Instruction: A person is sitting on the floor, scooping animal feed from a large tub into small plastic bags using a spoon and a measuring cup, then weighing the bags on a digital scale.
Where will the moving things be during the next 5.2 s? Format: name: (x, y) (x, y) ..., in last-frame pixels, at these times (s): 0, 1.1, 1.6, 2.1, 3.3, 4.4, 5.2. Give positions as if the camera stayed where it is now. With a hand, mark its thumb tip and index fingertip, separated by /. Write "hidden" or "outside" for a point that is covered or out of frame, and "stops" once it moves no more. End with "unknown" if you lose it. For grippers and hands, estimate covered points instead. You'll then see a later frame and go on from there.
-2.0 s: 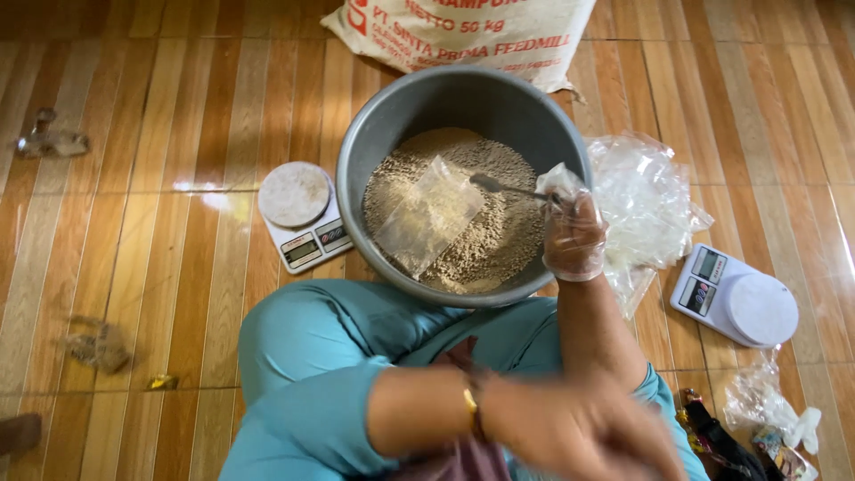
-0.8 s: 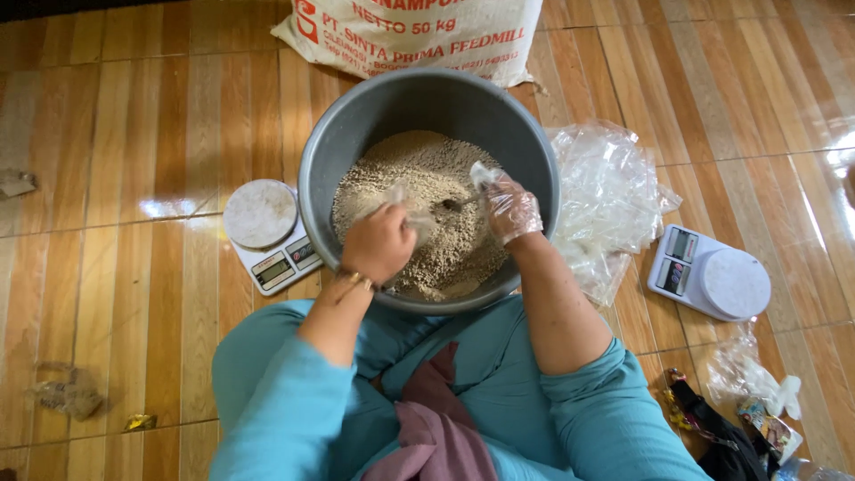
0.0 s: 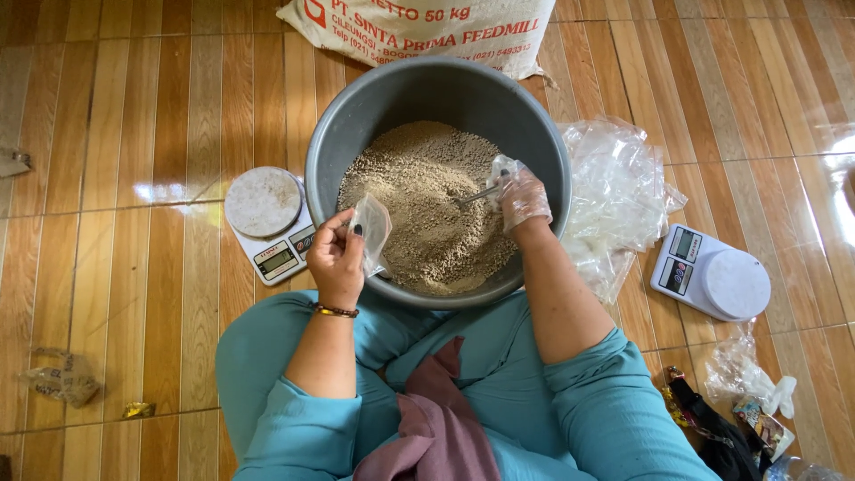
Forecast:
small clear plastic bag: (371, 231) (406, 228) (405, 232) (412, 210) (388, 220) (393, 240) (388, 236)
metal spoon: (478, 195) (442, 206) (422, 222) (462, 193) (491, 183) (408, 225) (421, 219)
left hand: (356, 235)/(350, 211) (395, 221)/(391, 202) (387, 220)/(386, 200) (427, 247)/(414, 196) (399, 249)/(397, 228) (392, 224)/(367, 176) (369, 199)/(371, 200)
right hand: (505, 196)/(507, 178) (483, 177)/(473, 183) (431, 237)/(440, 240) (544, 200)/(513, 183) (524, 164)/(511, 168) (427, 220)/(440, 226) (419, 263)/(421, 264)

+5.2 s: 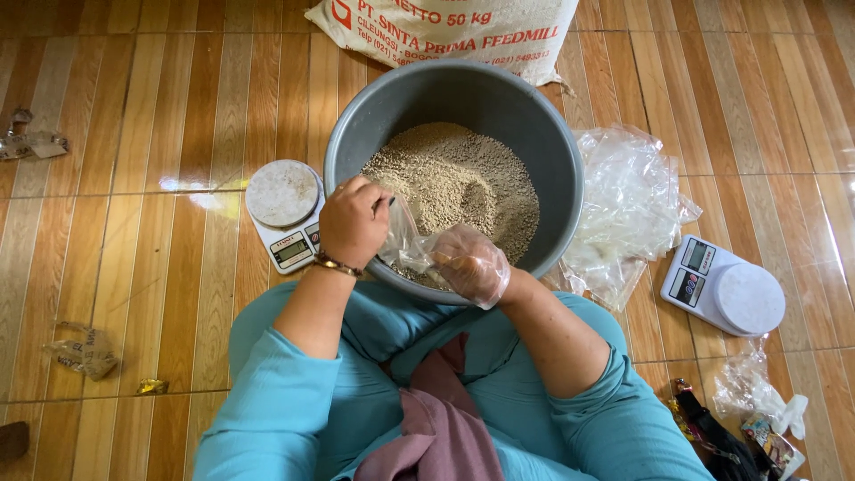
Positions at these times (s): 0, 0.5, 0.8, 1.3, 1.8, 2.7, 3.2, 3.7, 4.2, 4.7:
small clear plastic bag: (401, 235) (389, 233) (372, 238) (368, 227) (387, 220) stops
metal spoon: (435, 219) (448, 213) (510, 191) (499, 187) (504, 197) (456, 191) (505, 185) (493, 203) (493, 187) (466, 193)
left hand: (384, 198)/(386, 199) (366, 244)/(360, 220) (360, 256)/(346, 236) (362, 259)/(346, 236) (421, 263)/(358, 192) (419, 250)/(374, 195) (418, 249)/(368, 194) (406, 242)/(362, 196) (411, 247)/(366, 197) (416, 250)/(366, 196)
right hand: (431, 263)/(432, 265) (514, 198)/(491, 201) (536, 181)/(532, 184) (510, 176)/(510, 170) (540, 176)/(530, 177) (508, 176)/(490, 178) (530, 171)/(529, 173) (524, 180)/(513, 184) (545, 173)/(538, 172) (536, 170)/(527, 175)

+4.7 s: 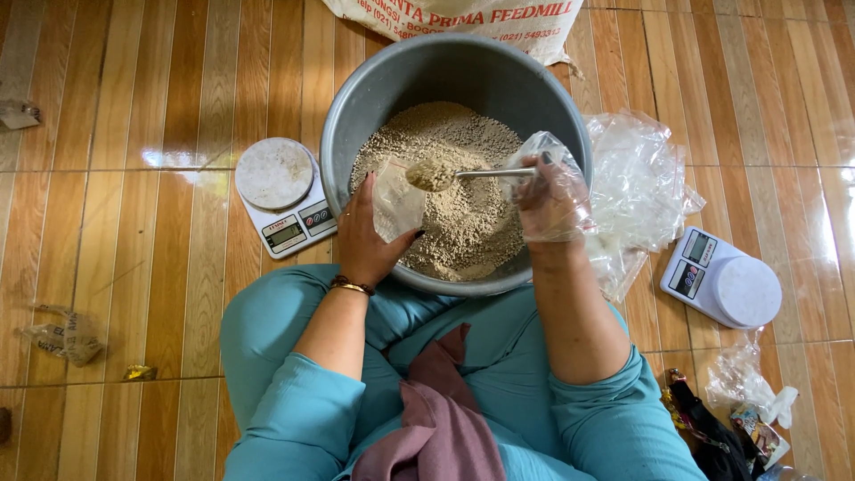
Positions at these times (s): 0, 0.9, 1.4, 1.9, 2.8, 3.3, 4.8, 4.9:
metal spoon: (477, 174) (509, 172) (503, 172) (497, 187) (485, 168) (477, 160) (504, 175) (501, 170)
left hand: (422, 231)/(372, 173) (403, 222)/(355, 171) (349, 201)/(315, 177) (345, 196)/(313, 177) (358, 198)/(322, 182) stops
right hand: (551, 152)/(541, 157) (532, 150)/(527, 167) (538, 154)/(535, 146) (530, 160)/(517, 167) (555, 155)/(544, 153) (554, 172)/(530, 164) (551, 154)/(540, 152) (556, 153)/(542, 154)

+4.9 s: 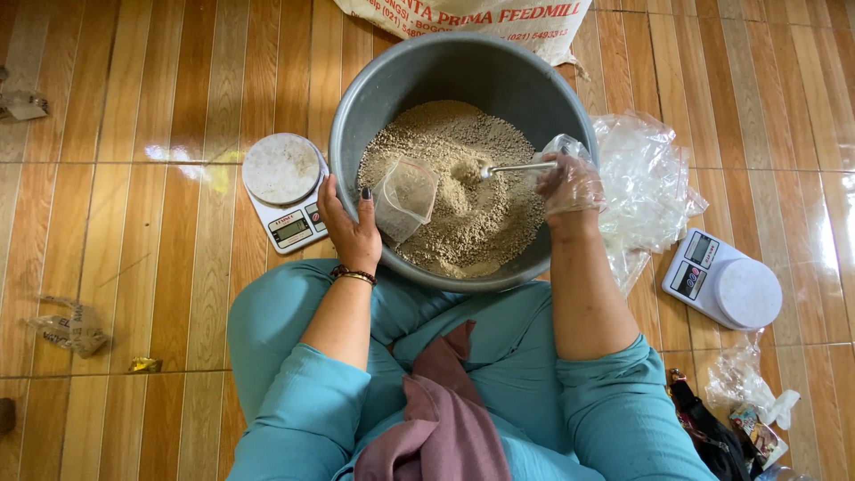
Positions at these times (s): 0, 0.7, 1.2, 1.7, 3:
metal spoon: (509, 168) (463, 174) (505, 174) (503, 179) (540, 146)
left hand: (367, 193)/(332, 175) (365, 193)/(333, 173) (364, 194)/(330, 173) (365, 191)/(331, 172) (333, 203)/(298, 179)
right hand: (564, 153)/(550, 154) (538, 165)/(519, 164) (534, 154)/(527, 162) (540, 152)/(527, 159) (608, 152)/(586, 146)

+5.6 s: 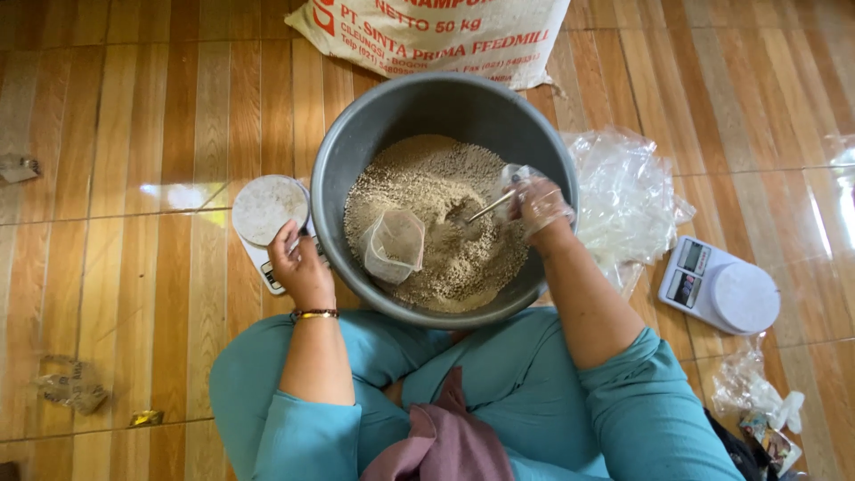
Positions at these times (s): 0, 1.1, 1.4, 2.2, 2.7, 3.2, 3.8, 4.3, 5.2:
metal spoon: (489, 207) (517, 159) (520, 166) (526, 179) (505, 180) (479, 184) (504, 184) (519, 184) (465, 209)
left hand: (308, 235)/(295, 223) (336, 221)/(316, 204) (357, 227)/(350, 202) (361, 230)/(360, 199) (362, 229)/(362, 203) (358, 229)/(358, 204) (356, 229)/(356, 205) stops
right hand: (519, 178)/(508, 192) (564, 159)/(548, 161) (530, 164)/(530, 173) (565, 156)/(557, 162) (557, 162)/(546, 164) (550, 167)/(530, 172) (513, 172)/(517, 181) (551, 164)/(540, 168) (525, 176)/(516, 180)

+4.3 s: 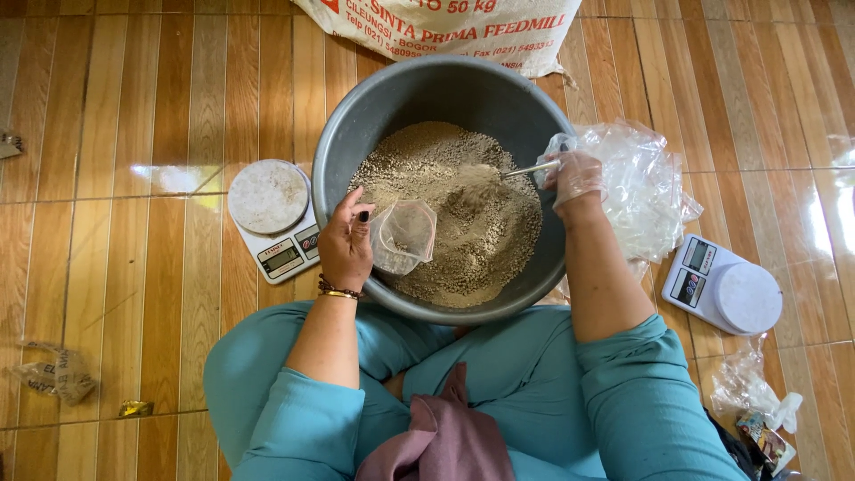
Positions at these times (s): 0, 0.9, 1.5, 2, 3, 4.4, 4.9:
metal spoon: (525, 170) (476, 194) (517, 183) (470, 224) (496, 200) (428, 244) (418, 248)
left hand: (362, 210)/(362, 186) (361, 212)/(359, 190) (360, 213)/(359, 188) (319, 216)/(320, 195) (317, 228)/(306, 219) (322, 222)/(320, 219) (323, 228)/(320, 223)
right hand: (559, 151)/(548, 154) (539, 162)/(530, 166) (546, 165)/(541, 173) (480, 223)/(481, 207) (528, 169)/(519, 180) (430, 249)/(431, 256) (467, 278)/(461, 272)

